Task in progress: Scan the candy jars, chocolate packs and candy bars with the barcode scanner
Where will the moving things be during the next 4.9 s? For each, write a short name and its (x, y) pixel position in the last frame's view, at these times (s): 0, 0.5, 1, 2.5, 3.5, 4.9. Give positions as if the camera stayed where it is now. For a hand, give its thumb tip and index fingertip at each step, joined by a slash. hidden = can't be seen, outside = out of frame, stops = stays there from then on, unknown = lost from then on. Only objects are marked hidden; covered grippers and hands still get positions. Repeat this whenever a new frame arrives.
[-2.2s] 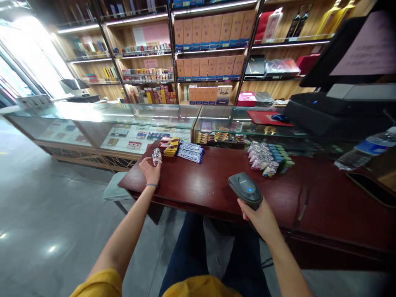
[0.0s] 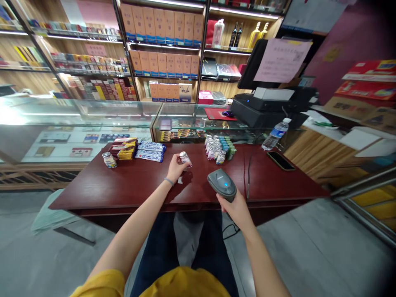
gray handheld barcode scanner: (222, 184) (240, 187) (241, 189) (197, 179) (194, 172) (206, 183)
small white candy jar: (185, 159) (210, 159) stops
small white candy jar: (110, 160) (110, 160) (110, 160) (107, 160) (130, 160) (168, 164)
left hand: (190, 163)/(183, 157) (213, 164)/(208, 158) (215, 162)/(209, 155) (109, 167)/(105, 164) (133, 163)/(125, 158) (172, 166)/(168, 161)
right hand: (217, 195)/(221, 190) (233, 195)/(236, 191) (235, 197)/(239, 195) (190, 189)/(195, 191) (189, 183)/(193, 178) (203, 195)/(206, 187)

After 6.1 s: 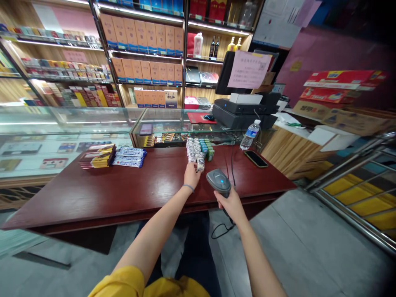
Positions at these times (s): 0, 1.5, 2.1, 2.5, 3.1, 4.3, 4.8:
gray handheld barcode scanner: (219, 181) (171, 171) (165, 171) (166, 171) (174, 168) (185, 165) (200, 167)
maroon and yellow chocolate pack: hidden (96, 162) (96, 162) (92, 160) (135, 149) (152, 151) (178, 149)
left hand: (201, 171)/(198, 166) (107, 171)/(106, 169) (97, 168)/(102, 156) (92, 166)/(97, 161) (138, 154)/(135, 155) (151, 155)/(150, 154) (178, 152)/(179, 152)
right hand: (214, 191)/(217, 185) (165, 181)/(171, 176) (159, 181)/(165, 176) (160, 182)/(166, 177) (168, 178)/(174, 172) (180, 174)/(183, 170) (193, 174)/(197, 175)

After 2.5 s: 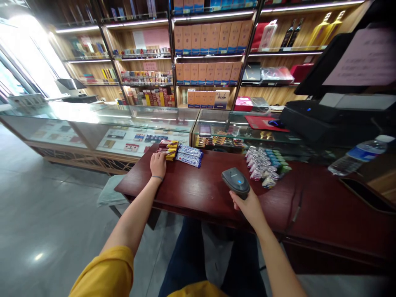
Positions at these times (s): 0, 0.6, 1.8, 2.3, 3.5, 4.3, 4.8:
gray handheld barcode scanner: (236, 181) (247, 181) (259, 180) (283, 188) (266, 187) (231, 183) (235, 183)
maroon and yellow chocolate pack: (165, 153) (200, 150) (212, 155) (238, 157) stops
maroon and yellow chocolate pack: hidden hidden hidden hidden (170, 154) (166, 153) (179, 150)
left hand: (164, 158)/(168, 155) (202, 155)/(199, 155) (213, 158)/(211, 157) (239, 160)/(242, 161) (208, 157)/(207, 154) (169, 159)/(171, 154) (179, 154)/(177, 156)
right hand: (230, 191)/(233, 188) (241, 191)/(244, 185) (254, 190)/(254, 184) (275, 195)/(276, 197) (258, 194)/(260, 195) (226, 192)/(227, 190) (229, 191)/(231, 187)

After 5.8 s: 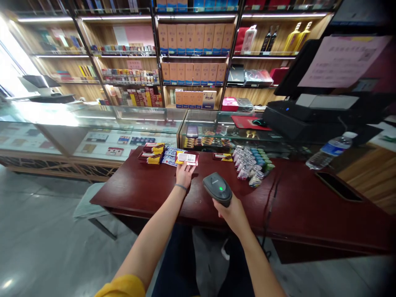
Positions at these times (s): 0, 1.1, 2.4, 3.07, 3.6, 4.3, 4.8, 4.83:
gray handheld barcode scanner: (218, 188) (266, 187) (263, 188) (216, 182) (212, 184) (222, 177) stops
maroon and yellow chocolate pack: (187, 159) (218, 151) (223, 155) stops
maroon and yellow chocolate pack: hidden hidden (151, 157) (151, 157) (151, 156) (186, 152) stops
left hand: (186, 161)/(184, 160) (218, 153)/(220, 151) (206, 157)/(209, 152) (149, 160)/(151, 152) (151, 162)/(156, 158) (186, 156)/(182, 155) stops
right hand: (215, 201)/(215, 192) (256, 194)/(258, 198) (253, 197)/(256, 202) (210, 192)/(213, 193) (206, 193)/(209, 192) (216, 188)/(219, 183) stops

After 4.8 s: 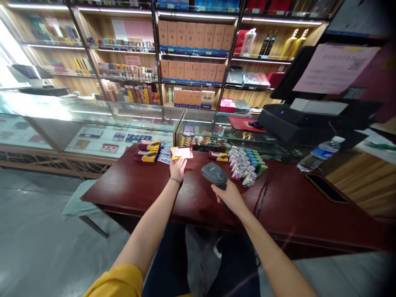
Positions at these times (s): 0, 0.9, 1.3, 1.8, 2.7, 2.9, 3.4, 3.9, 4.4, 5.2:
gray handheld barcode scanner: (215, 174) (249, 179) (259, 184) (254, 184) (208, 178) (204, 178) (205, 179) (209, 180) (208, 183) (218, 184)
maroon and yellow chocolate pack: (182, 153) (217, 152) (224, 155) (222, 154) (218, 154) stops
maroon and yellow chocolate pack: hidden hidden hidden (147, 156) (147, 156) (146, 153) (146, 155) (170, 157) (173, 156) (178, 155)
left hand: (181, 157)/(178, 155) (214, 154)/(216, 153) (222, 157)/(225, 158) (220, 160)/(226, 158) (149, 160)/(152, 152) (147, 161)/(150, 150) (145, 159)/(148, 155) (170, 160)/(165, 157) (173, 159)/(169, 158) (177, 159)/(172, 157)
right hand: (211, 185)/(213, 183) (243, 188)/(244, 186) (253, 193)/(254, 193) (248, 192)/(249, 192) (202, 188)/(205, 185) (197, 187)/(200, 185) (198, 188)/(203, 186) (201, 189)/(206, 187) (203, 194)/(206, 192) (214, 196)/(217, 190)

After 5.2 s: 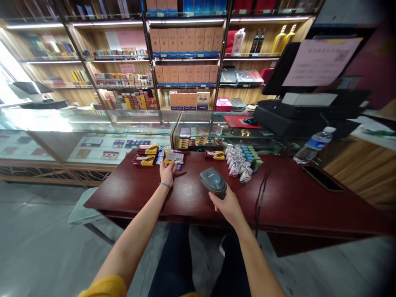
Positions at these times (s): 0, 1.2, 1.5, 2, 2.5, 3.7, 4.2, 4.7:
gray handheld barcode scanner: (213, 181) (255, 181) (253, 182) (242, 182) (210, 179) (204, 180) (207, 182) (208, 184)
maroon and yellow chocolate pack: (174, 157) (218, 152) (218, 152) stops
maroon and yellow chocolate pack: hidden (145, 160) (145, 160) (145, 160) (145, 160) (145, 154) (172, 152) (173, 153)
left hand: (174, 160)/(170, 159) (219, 156)/(221, 155) (218, 158)/(222, 155) (193, 155)/(196, 152) (149, 161)/(152, 158) (143, 157)/(141, 156) (171, 155)/(168, 156) (173, 156)/(169, 157)
right hand: (210, 193)/(212, 188) (248, 189)/(248, 185) (246, 189)/(247, 186) (234, 190)/(236, 187) (204, 189)/(207, 185) (197, 190)/(202, 187) (202, 193)/(208, 188) (204, 196)/(207, 188)

